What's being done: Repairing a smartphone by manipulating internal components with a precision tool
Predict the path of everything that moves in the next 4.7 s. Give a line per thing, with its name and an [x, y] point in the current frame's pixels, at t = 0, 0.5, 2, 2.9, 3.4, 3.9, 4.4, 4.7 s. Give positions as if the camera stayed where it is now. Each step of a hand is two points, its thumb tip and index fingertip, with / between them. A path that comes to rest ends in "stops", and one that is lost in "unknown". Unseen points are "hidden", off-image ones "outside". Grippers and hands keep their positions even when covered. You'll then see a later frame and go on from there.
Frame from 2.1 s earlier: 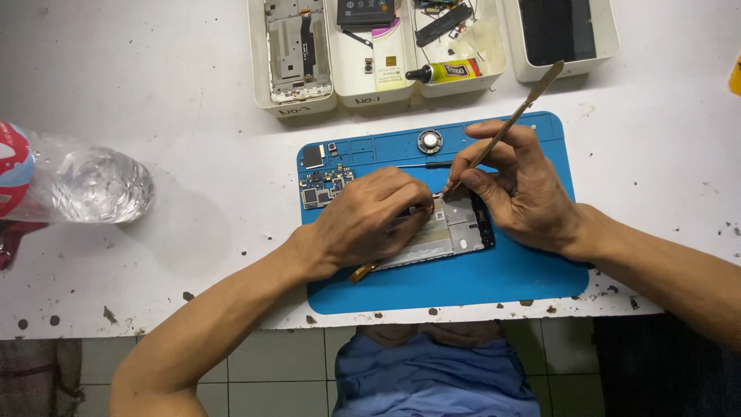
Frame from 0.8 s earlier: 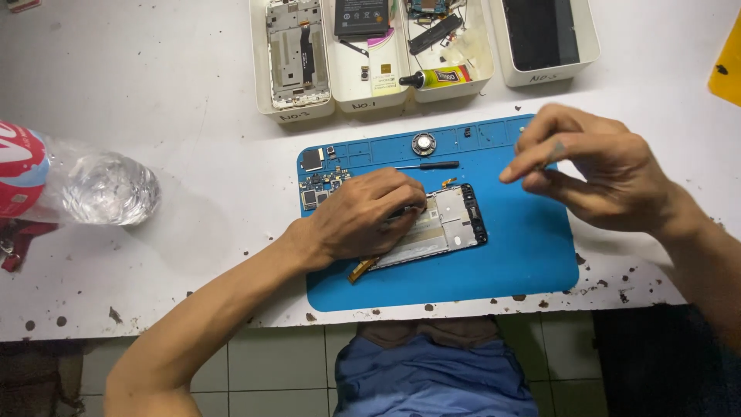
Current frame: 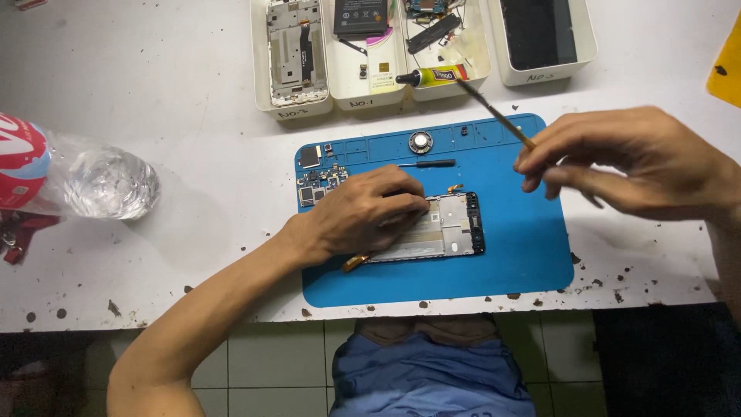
gold metal pry tool: [528, 142] [486, 200] [479, 197] [474, 197] [479, 196] [488, 189] [466, 201] [466, 200]
left hand: [412, 217]/[426, 206] [417, 215]/[426, 207] [421, 215]/[424, 209] [417, 217]/[428, 205] [407, 214]/[424, 204] [394, 213]/[419, 203] [398, 213]/[422, 202] [413, 225]/[423, 204]
right hand: [557, 185]/[524, 168] [503, 208]/[491, 194] [492, 205]/[488, 189] [486, 205]/[478, 190] [488, 207]/[481, 188] [503, 202]/[486, 184] [489, 201]/[475, 191] [486, 204]/[477, 191]

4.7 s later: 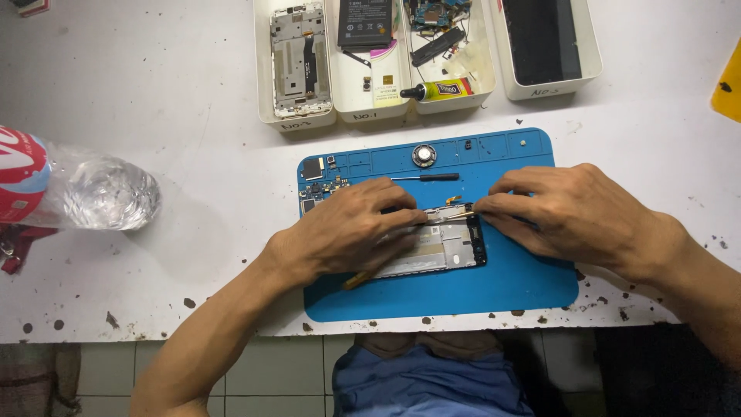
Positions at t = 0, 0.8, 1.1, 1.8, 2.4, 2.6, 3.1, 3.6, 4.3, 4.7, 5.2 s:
left hand: [415, 239]/[425, 218] [412, 276]/[428, 214] [422, 236]/[422, 218] [409, 224]/[416, 216] [407, 224]/[414, 217] [405, 222]/[414, 218] [408, 222]/[415, 217] [406, 222]/[413, 216] [406, 222]/[411, 217] [401, 225]/[412, 220] [396, 221]/[406, 219]
right hand: [488, 219]/[480, 205] [485, 219]/[479, 207] [483, 217]/[477, 206] [481, 219]/[478, 205] [482, 218]/[477, 206] [478, 219]/[473, 207] [476, 226]/[468, 214] [475, 222]/[468, 209] [472, 215]/[469, 206] [474, 219]/[469, 206] [476, 220]/[471, 203]

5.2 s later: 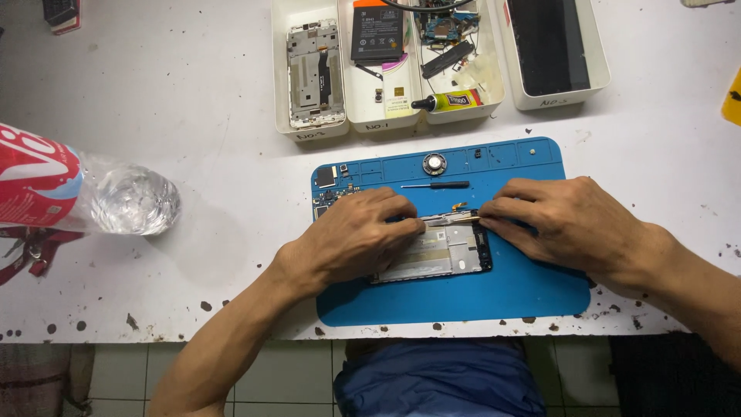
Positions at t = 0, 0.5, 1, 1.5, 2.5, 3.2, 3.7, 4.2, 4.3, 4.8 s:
gold metal pry tool: [474, 219] [475, 215] [486, 211] [473, 216] [493, 209] [474, 216] stops
right hand: [487, 228]/[482, 211] [488, 221]/[479, 207] [498, 222]/[485, 208] [473, 277]/[458, 205] [508, 219]/[488, 198] [490, 224]/[476, 205] [486, 224]/[476, 209] [488, 224]/[480, 207] [489, 224]/[482, 205] [482, 225]/[477, 209]

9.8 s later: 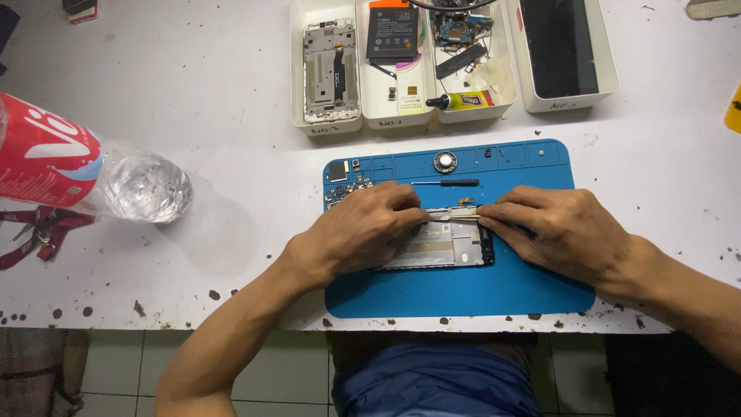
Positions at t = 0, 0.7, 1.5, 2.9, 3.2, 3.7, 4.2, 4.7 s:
gold metal pry tool: [475, 217] [472, 215] [471, 218] [520, 186] [518, 188] [503, 194] [498, 199] [550, 169]
left hand: [409, 223]/[426, 217] [410, 224]/[420, 218] [407, 224]/[422, 219] [406, 228]/[424, 212] [400, 224]/[428, 211] [417, 279]/[431, 211] [412, 268]/[426, 216] [414, 279]/[432, 222]
right hand: [484, 227]/[478, 211] [481, 224]/[477, 210] [481, 226]/[474, 214] [529, 202]/[508, 181] [527, 198]/[498, 184] [534, 198]/[512, 178] [490, 206]/[470, 198] [509, 182]/[489, 187]

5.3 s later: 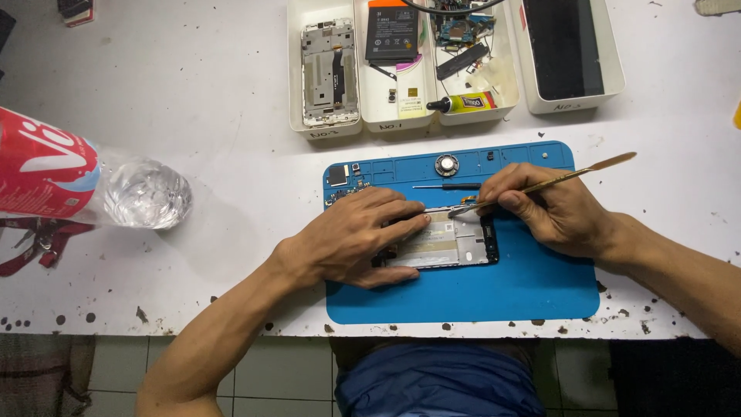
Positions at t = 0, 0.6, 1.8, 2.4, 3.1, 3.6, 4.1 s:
gold metal pry tool: [540, 186] [541, 188] [530, 204] [542, 182] [539, 178] [537, 178] [527, 203]
right hand: [504, 198]/[489, 198] [503, 203]/[487, 201] [490, 218]/[471, 210] [504, 199]/[487, 197] [503, 190]/[485, 191] [501, 191]/[481, 197] [489, 221]/[472, 212]

